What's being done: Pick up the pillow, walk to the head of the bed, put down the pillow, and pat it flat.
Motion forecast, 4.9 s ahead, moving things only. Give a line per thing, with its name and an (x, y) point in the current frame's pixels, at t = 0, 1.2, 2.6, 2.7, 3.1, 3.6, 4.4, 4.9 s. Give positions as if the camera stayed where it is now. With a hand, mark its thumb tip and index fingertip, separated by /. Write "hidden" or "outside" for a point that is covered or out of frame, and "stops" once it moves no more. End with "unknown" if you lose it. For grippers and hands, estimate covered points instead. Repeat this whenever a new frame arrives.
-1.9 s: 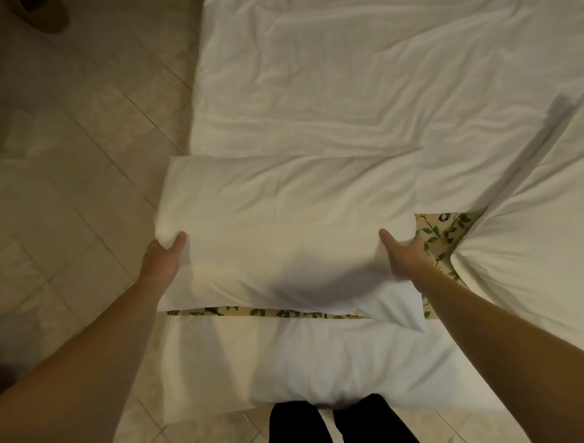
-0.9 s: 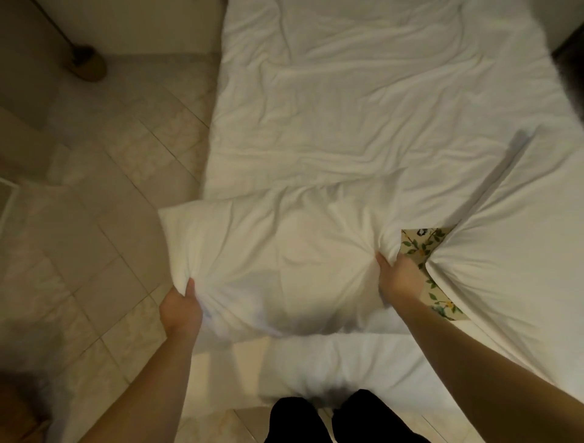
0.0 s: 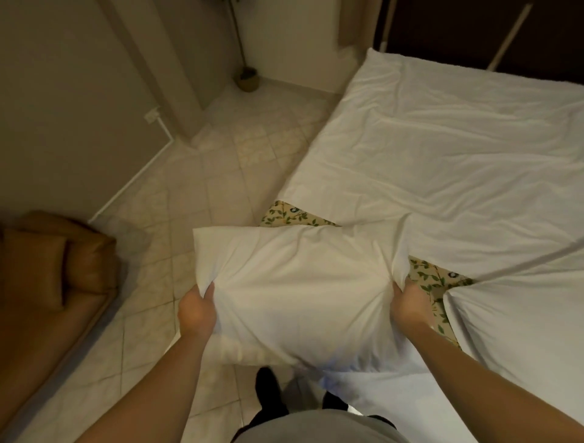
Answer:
white pillow: (303, 294) (96, 304) (95, 169) (102, 158) (149, 129) (203, 89) (276, 50) (322, 43)
left hand: (210, 284)/(204, 291) outside (31, 153)/(36, 164) (43, 138)/(47, 147) (104, 101)/(105, 109) (166, 60)/(167, 70) (256, 20)/(256, 28) (303, 12)/(300, 21)
right hand: (398, 284)/(401, 290) (194, 254)/(207, 262) (156, 154)/(154, 160) (160, 148)/(158, 155) (202, 128)/(203, 133) (252, 94)/(247, 98) (313, 60)/(305, 64) (357, 55)/(351, 57)

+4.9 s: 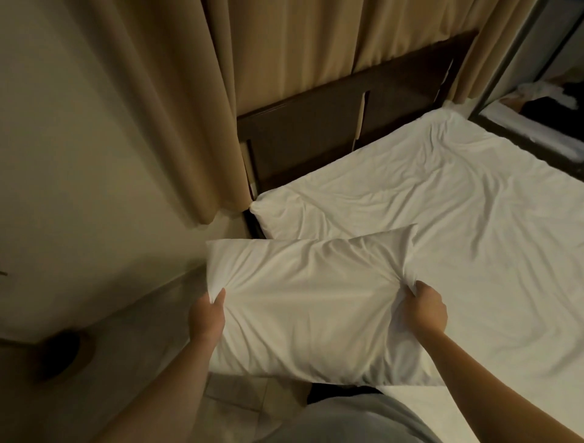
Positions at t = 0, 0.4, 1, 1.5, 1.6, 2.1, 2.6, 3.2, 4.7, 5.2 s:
white pillow: (315, 306) (328, 243) (330, 192) (320, 174) (319, 173) (321, 183) (319, 181) (318, 190) stops
left hand: (222, 290)/(218, 298) (253, 223)/(248, 233) (269, 175)/(266, 186) (275, 175)/(269, 183) (275, 176)/(271, 186) (281, 183)/(279, 197) (286, 173)/(269, 169) (283, 175)/(273, 172) (295, 184)/(287, 175) (303, 191)/(295, 181)
right hand: (412, 291)/(414, 303) (413, 223)/(413, 232) (394, 167)/(392, 174) (363, 134)/(365, 141) (361, 133)/(362, 138) (361, 144)/(363, 149) (346, 145)/(355, 141) (339, 146)/(344, 144) (355, 159)/(363, 157) (354, 165)/(362, 161)

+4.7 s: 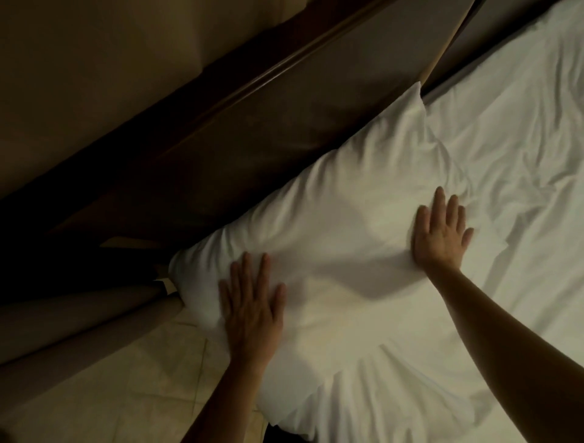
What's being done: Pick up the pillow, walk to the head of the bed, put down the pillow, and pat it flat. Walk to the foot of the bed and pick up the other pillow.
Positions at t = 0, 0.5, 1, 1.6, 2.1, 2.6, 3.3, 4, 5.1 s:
left hand: (280, 289)/(259, 259) (301, 310)/(279, 275) (297, 314)/(277, 277) outside/(360, 416) outside outside unknown
right hand: (427, 208)/(443, 192) (424, 226)/(442, 207) (438, 258)/(462, 232) outside outside unknown

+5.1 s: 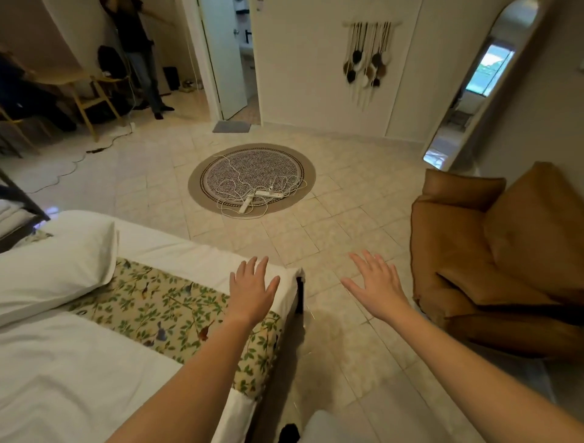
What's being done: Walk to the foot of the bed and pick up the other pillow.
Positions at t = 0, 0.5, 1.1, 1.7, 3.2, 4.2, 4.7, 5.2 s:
left hand: (275, 276)/(264, 257) (287, 236)/(280, 223) (305, 193)/(293, 189) (293, 159)/(282, 157) (195, 133)/(183, 137) (103, 129)/(91, 135) (40, 138)/(27, 144) outside
right hand: (344, 276)/(353, 252) (343, 239)/(354, 224) (348, 183)/(350, 173) (324, 149)/(323, 141) (213, 118)/(207, 115) (118, 116)/(109, 115) (58, 123)/(49, 123) (3, 136)/outside

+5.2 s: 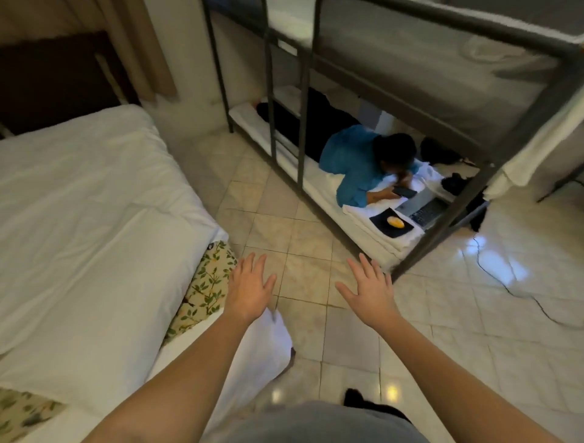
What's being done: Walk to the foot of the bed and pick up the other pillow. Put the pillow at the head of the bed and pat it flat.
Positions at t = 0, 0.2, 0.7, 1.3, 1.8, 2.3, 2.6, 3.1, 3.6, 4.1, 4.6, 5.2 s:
white pillow: (114, 306) (114, 306) (114, 306) (114, 306) (114, 306) (114, 306) (114, 306) (114, 306) (114, 306) (124, 285) (122, 248) (147, 159)
left hand: (273, 273)/(263, 255) (279, 258)/(264, 245) (259, 227)/(241, 222) (220, 200)/(202, 203) (185, 203)/(166, 215) (126, 245)/(108, 263) (84, 286)/(66, 308) (63, 314)/(35, 353) (74, 322)/(37, 365) (61, 338)/(50, 356) (48, 293)/(56, 307) (84, 172)/(88, 187)
right hand: (340, 281)/(349, 258) (342, 249)/(343, 226) (311, 205)/(306, 187) (264, 175)/(255, 162) (216, 165)/(201, 158) (166, 189)/(154, 184) (139, 205)/(133, 197) (126, 242)/(117, 226) (127, 238)/(123, 221) (136, 233)/(132, 230) (139, 192)/(130, 196) (167, 119)/(158, 119)

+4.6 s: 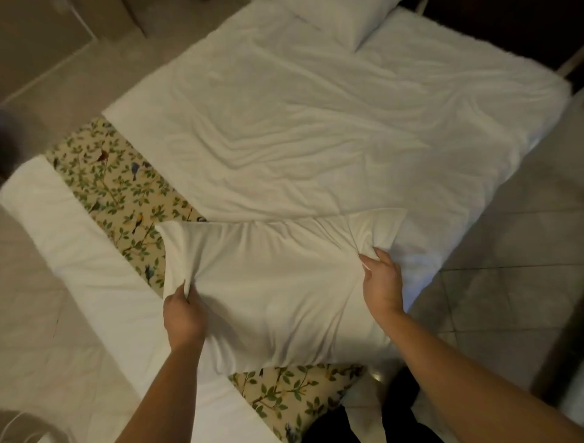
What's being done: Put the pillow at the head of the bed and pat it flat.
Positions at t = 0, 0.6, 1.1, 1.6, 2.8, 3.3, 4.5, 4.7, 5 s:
white pillow: (283, 292) (426, 264) (551, 231) (580, 157) (555, 49) (520, 31) (495, 51) stops
left hand: (187, 284)/(187, 286) (346, 233)/(333, 235) (477, 170)/(458, 165) (519, 89)/(500, 96) outside/(499, 1) outside (473, 17)/(463, 8) (471, 19)/(460, 11) (487, 17)/(478, 5)
right hand: (372, 270)/(362, 258) (565, 249)/(552, 232) outside outside outside outside (568, 43)/(574, 42) (563, 48)/(568, 49) (561, 37)/(571, 32)

